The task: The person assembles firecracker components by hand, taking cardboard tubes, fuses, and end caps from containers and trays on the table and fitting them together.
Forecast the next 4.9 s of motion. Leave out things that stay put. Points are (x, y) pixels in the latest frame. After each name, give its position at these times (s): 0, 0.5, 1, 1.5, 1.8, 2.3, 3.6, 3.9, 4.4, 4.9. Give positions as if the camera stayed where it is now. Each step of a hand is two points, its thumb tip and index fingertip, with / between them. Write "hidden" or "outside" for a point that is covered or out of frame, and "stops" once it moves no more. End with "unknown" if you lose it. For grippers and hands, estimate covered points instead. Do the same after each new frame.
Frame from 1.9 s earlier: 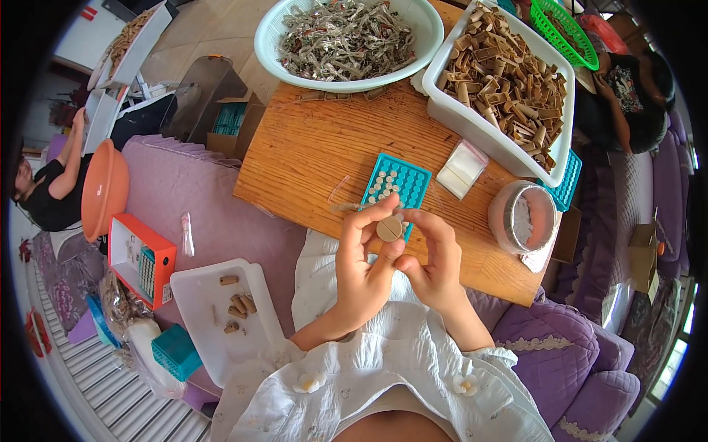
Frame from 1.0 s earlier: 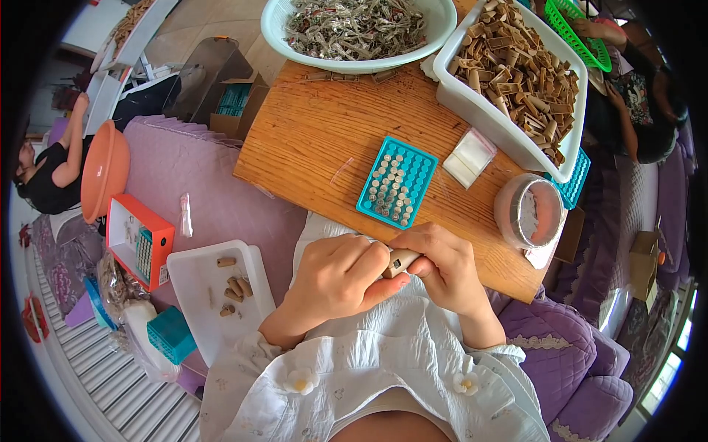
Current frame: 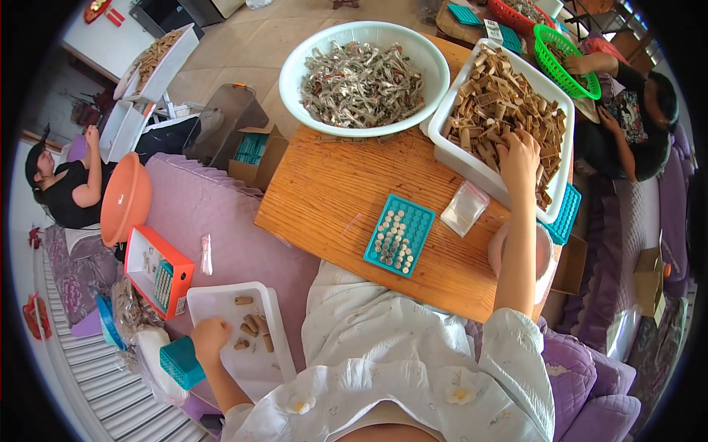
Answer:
brown half-tube shell: hidden hidden hidden hidden hidden hidden (424, 249) (433, 237) (409, 198) (397, 190)
silver wire bundle insert: hidden hidden hidden hidden (295, 67) (304, 77) (391, 249) (394, 243) (397, 235) (377, 201)
left hand: (234, 330)/(227, 322) (303, 109)/(300, 110) (314, 96)/(320, 83) (325, 101)/(327, 89) (301, 68)/(301, 63) (320, 83)/(302, 74) (393, 259)/(384, 245) (394, 254)/(384, 241) (385, 244)/(385, 228) (374, 207)/(373, 195)
right hand: (506, 147)/(508, 132) (506, 144)/(512, 133) (518, 150)/(524, 141) (515, 150)/(519, 144) (513, 146)/(516, 143) (514, 147)/(516, 127) (405, 240)/(404, 236) (417, 225)/(414, 225) (411, 200)/(401, 207) (401, 195)/(390, 203)

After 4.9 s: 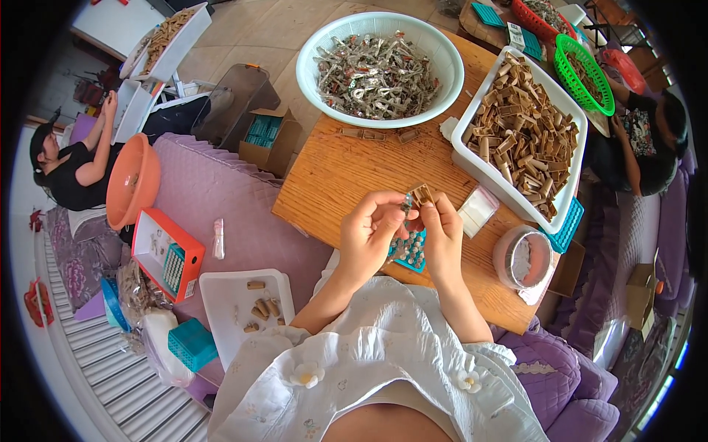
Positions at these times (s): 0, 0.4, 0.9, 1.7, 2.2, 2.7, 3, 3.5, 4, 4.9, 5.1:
brown half-tube shell: (423, 196) (412, 190) (407, 196) (400, 213) (396, 215) (396, 216) (399, 219) (415, 217) (366, 209) (379, 240) (376, 238)
silver wire bundle insert: (406, 207) (387, 204) (397, 205) (400, 224) (398, 224) (398, 220) (399, 221) (415, 219) (366, 210) (379, 242) (376, 240)
teal tray of button cells: (407, 243) (407, 243) (407, 243) (407, 243) (407, 243) (407, 243) (407, 243) (407, 243) (407, 243) (412, 208) (411, 208)
left hand: (404, 213)/(402, 200) (391, 202)/(395, 194) (399, 203)/(394, 193) (403, 218)/(409, 200) (393, 214)/(399, 204) (382, 210)/(399, 203) (393, 217)/(402, 203) (418, 226)/(416, 205) (365, 205)/(368, 192) (380, 233)/(386, 223) (376, 232)/(382, 221)
right hand: (427, 201)/(416, 207) (417, 200)/(409, 200) (415, 203)/(408, 197) (405, 220)/(395, 217) (412, 232)/(421, 220) (416, 231)/(427, 218) (416, 238)/(420, 211) (414, 228)/(422, 211) (411, 276)/(442, 240) (425, 225)/(428, 218) (424, 225)/(426, 220)

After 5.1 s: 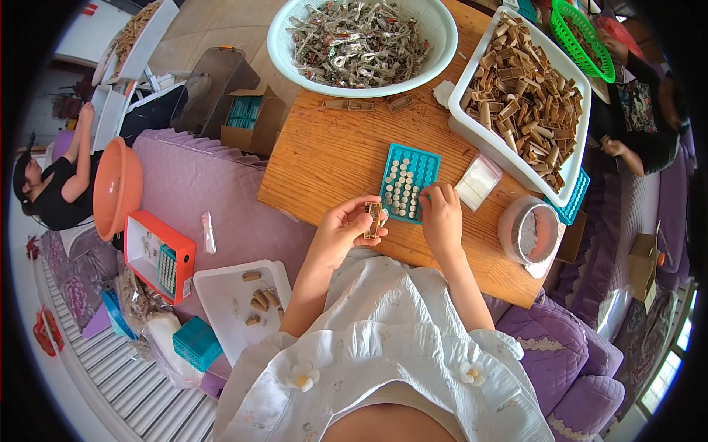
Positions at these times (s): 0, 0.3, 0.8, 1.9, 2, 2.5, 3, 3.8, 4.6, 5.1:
brown half-tube shell: (372, 220) (384, 225) (387, 223) (401, 233) (401, 233) (402, 230) (393, 223) (407, 226) (421, 221) (406, 199)
silver wire bundle insert: (372, 222) (384, 227) (387, 225) (401, 233) (401, 233) (397, 229) (393, 225) hidden (421, 221) (406, 200)
left hand: (370, 214)/(377, 200) (385, 224)/(390, 207) (385, 217)/(394, 203) (402, 232)/(407, 217) (403, 233)/(407, 217) (403, 228)/(409, 216) (394, 222)/(402, 212) (408, 229)/(413, 216) (422, 228)/(434, 215) (399, 195)/(408, 176)
right hand: (423, 200)/(425, 195) (397, 216)/(400, 214) (397, 237)/(397, 221) (429, 212)/(434, 195) (427, 219)/(436, 206) (415, 229)/(416, 222) (427, 214)/(428, 205) (419, 230)/(424, 227) (495, 128)/(500, 115) (523, 132)/(531, 129)

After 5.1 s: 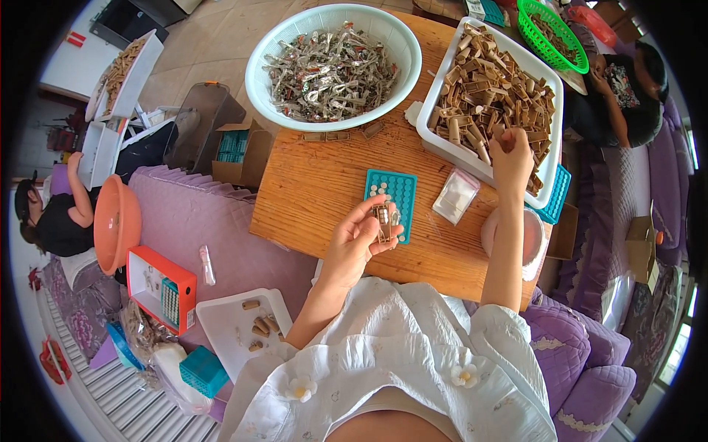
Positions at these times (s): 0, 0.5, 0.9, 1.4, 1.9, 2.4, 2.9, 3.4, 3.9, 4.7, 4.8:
brown half-tube shell: (383, 222) (382, 222) (378, 221) (379, 220) (369, 226) (374, 231) (327, 222) (322, 226) (346, 224) (388, 251) (391, 250)
silver wire bundle insert: (383, 223) (382, 223) (379, 223) hidden hidden hidden hidden hidden (351, 248) (386, 293) (386, 291)
brown half-tube shell: (500, 135) (444, 183) (413, 209) (390, 220) (375, 225) (380, 232) (332, 223) (325, 227) (350, 224) (392, 251) (394, 250)
small clear plastic tab: hidden hidden hidden hidden hidden hidden hidden hidden (524, 227) (398, 236) (399, 234)
left hand: (376, 219)/(383, 200) (372, 222)/(372, 195) (376, 229)/(370, 201) (385, 232)/(376, 204) (378, 236)/(379, 210) (370, 243)/(386, 219) (319, 217)/(332, 203) (318, 221)/(330, 205) (339, 224)/(343, 206) (371, 230)/(398, 232) (374, 231)/(400, 235)
right hand: (495, 141)/(503, 137) (443, 196)/(446, 181) (408, 225)/(411, 205) (386, 232)/(394, 216) (375, 239)/(379, 220) (373, 248)/(381, 229) (505, 245)/(507, 227) (515, 234)/(513, 227) (530, 232)/(531, 226) (411, 236)/(410, 228) (413, 235)/(411, 226)

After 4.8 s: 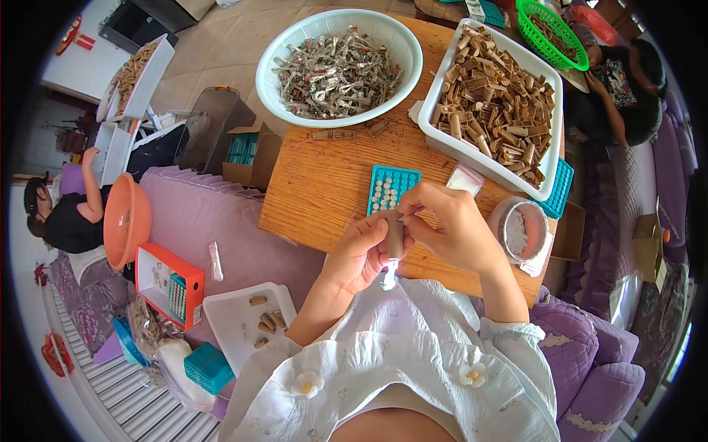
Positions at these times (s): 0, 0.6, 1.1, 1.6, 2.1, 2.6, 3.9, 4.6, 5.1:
brown half-tube shell: (394, 236) (407, 223) (408, 221) (412, 211) (430, 244) (446, 212) (246, 326) hidden hidden
silver wire bundle insert: (389, 276) (404, 265) (405, 262) (418, 182) (438, 205) (470, 177) hidden hidden hidden
brown half-tube shell: (397, 236) (411, 223) (411, 221) (416, 212) (434, 243) (449, 214) (248, 327) hidden hidden
small clear plastic tab: (400, 218) (415, 207) hidden hidden hidden hidden hidden hidden hidden
left hand: (378, 217)/(403, 222) (394, 205)/(413, 213) (397, 205)/(411, 217) (416, 235)/(400, 215) (438, 279)/(424, 213) (450, 244)/(413, 181) (240, 322)/(243, 330) (291, 338)/(294, 319) (313, 204)/(311, 193)
right hand: (415, 219)/(412, 209) (425, 210)/(423, 203) (422, 210)/(421, 205) (478, 211)/(455, 216) (443, 255)/(414, 236) (482, 202)/(449, 192) (434, 211)/(421, 211) (449, 104)/(448, 108) (471, 110)/(474, 109)

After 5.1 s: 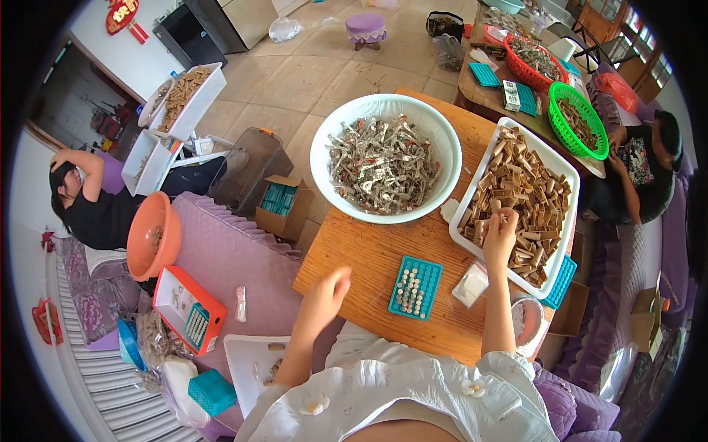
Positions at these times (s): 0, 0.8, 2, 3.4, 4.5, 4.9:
silver wire bundle insert: hidden hidden hidden (381, 165) (360, 83) (365, 105)
left hand: (347, 283)/(346, 272) (354, 137)/(352, 133) (393, 203)/(397, 169) (374, 182)/(378, 169) (365, 80)/(361, 80) (364, 101)/(362, 100)
right hand: (494, 214)/(496, 213) (512, 211)/(506, 202) (506, 212)/(496, 205) (497, 213)/(490, 206) (498, 212)/(494, 202) (498, 210)/(494, 200)

